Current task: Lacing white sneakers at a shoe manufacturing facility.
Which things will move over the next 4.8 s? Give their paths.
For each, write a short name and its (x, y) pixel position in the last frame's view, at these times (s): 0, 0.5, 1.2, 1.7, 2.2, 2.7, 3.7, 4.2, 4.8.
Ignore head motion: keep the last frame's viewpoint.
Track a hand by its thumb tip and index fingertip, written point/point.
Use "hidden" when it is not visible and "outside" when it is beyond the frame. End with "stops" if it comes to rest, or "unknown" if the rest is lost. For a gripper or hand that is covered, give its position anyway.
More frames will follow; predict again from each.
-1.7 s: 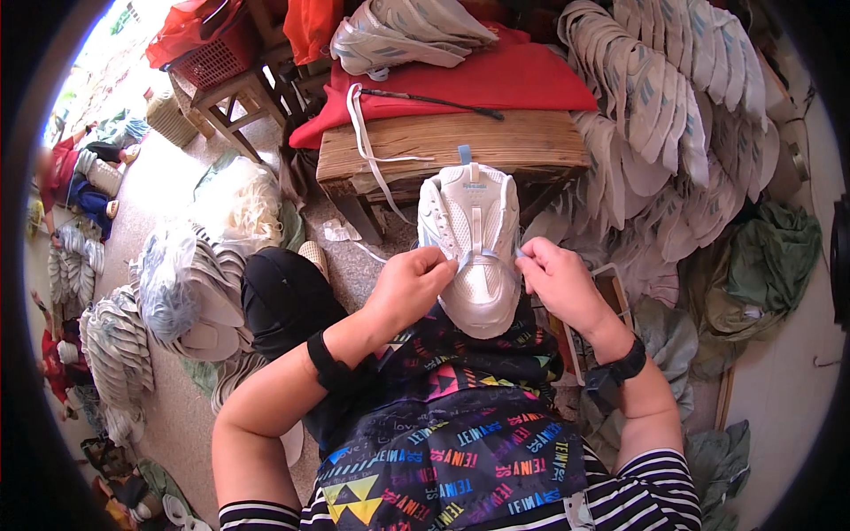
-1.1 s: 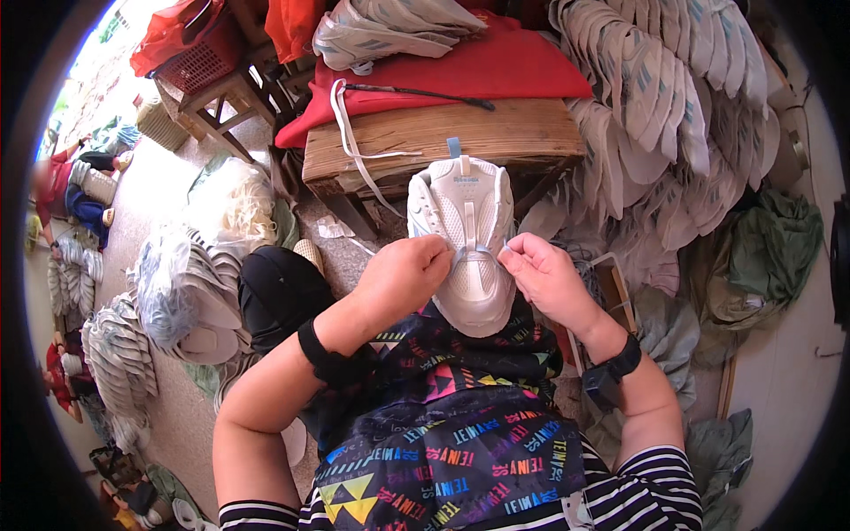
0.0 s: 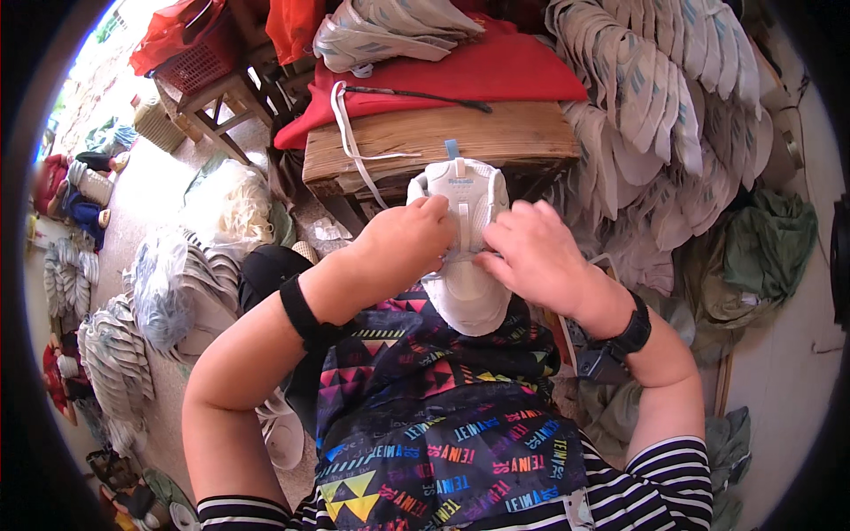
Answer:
light blue shoelace: (465, 255) (450, 242) (445, 233) (457, 219) (482, 225) (480, 221) (479, 223) (477, 223) (470, 222)
left hand: (432, 266)/(441, 245) (434, 255)/(437, 231) (435, 241)/(425, 230) (449, 218)/(432, 229) (466, 238)/(478, 216) (461, 233)/(472, 220) (466, 230)/(472, 218) (464, 235)/(471, 221) (458, 209)/(465, 211)
right hand: (488, 254)/(497, 249) (461, 229)/(458, 227) (448, 227)/(442, 225) (480, 205)/(493, 188) (500, 265)/(499, 236) (499, 268)/(501, 237) (485, 237)/(492, 235) (487, 236)/(495, 233) (504, 170)/(496, 177)

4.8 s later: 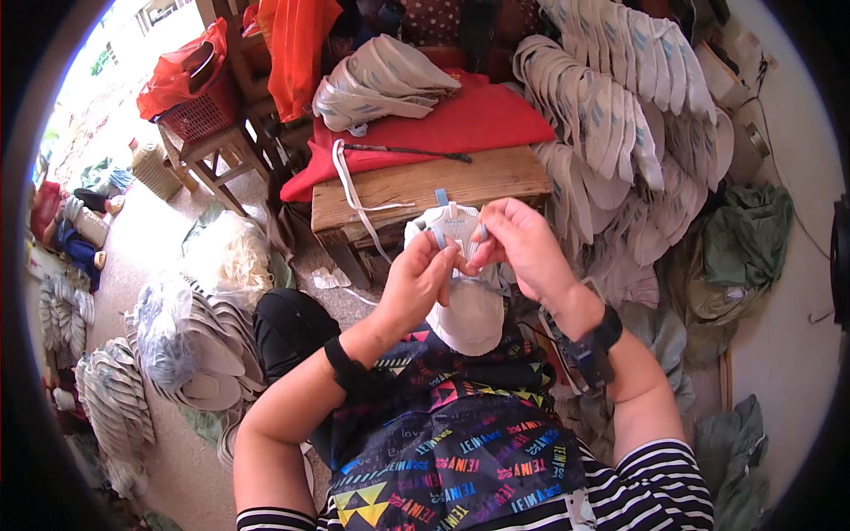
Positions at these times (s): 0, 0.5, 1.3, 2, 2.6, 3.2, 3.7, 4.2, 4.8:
light blue shoelace: (462, 259) (463, 240) (452, 239) (506, 248) (430, 123) (444, 103) (421, 112) (426, 131) (428, 135)
left hand: (450, 248)/(457, 250) (455, 246)/(456, 242) (448, 239)/(458, 238) (491, 283)/(501, 303) (416, 124)/(434, 115) outside (400, 16)/(406, 17) (395, 51)/(410, 52) (394, 76)/(408, 50)
right hand: (487, 211)/(481, 218) (472, 231)/(459, 223) (470, 192)/(465, 192) outside (671, 36)/(664, 33) (493, 3)/(472, 8) (426, 2)/outside (420, 26)/(415, 19) (425, 23)/(413, 20)

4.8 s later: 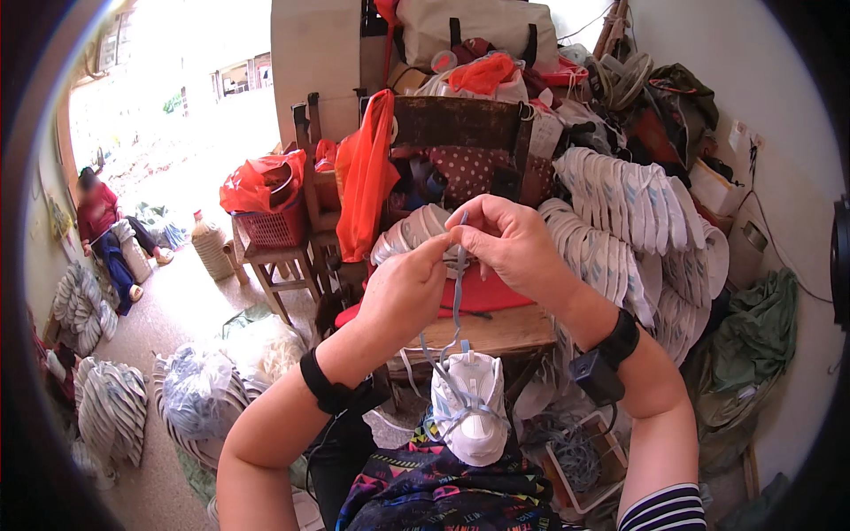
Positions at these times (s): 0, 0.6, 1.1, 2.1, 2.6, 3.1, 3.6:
light blue shoelace: (457, 305) (502, 329) (520, 359) (463, 403) (468, 402) (469, 370) (469, 363)
left hand: (439, 262)/(448, 241) (489, 309)/(502, 297) (499, 379)/(495, 412) (455, 420)/(451, 426) (448, 407)/(438, 416) (450, 291)/(435, 325) (450, 276)/(457, 317)

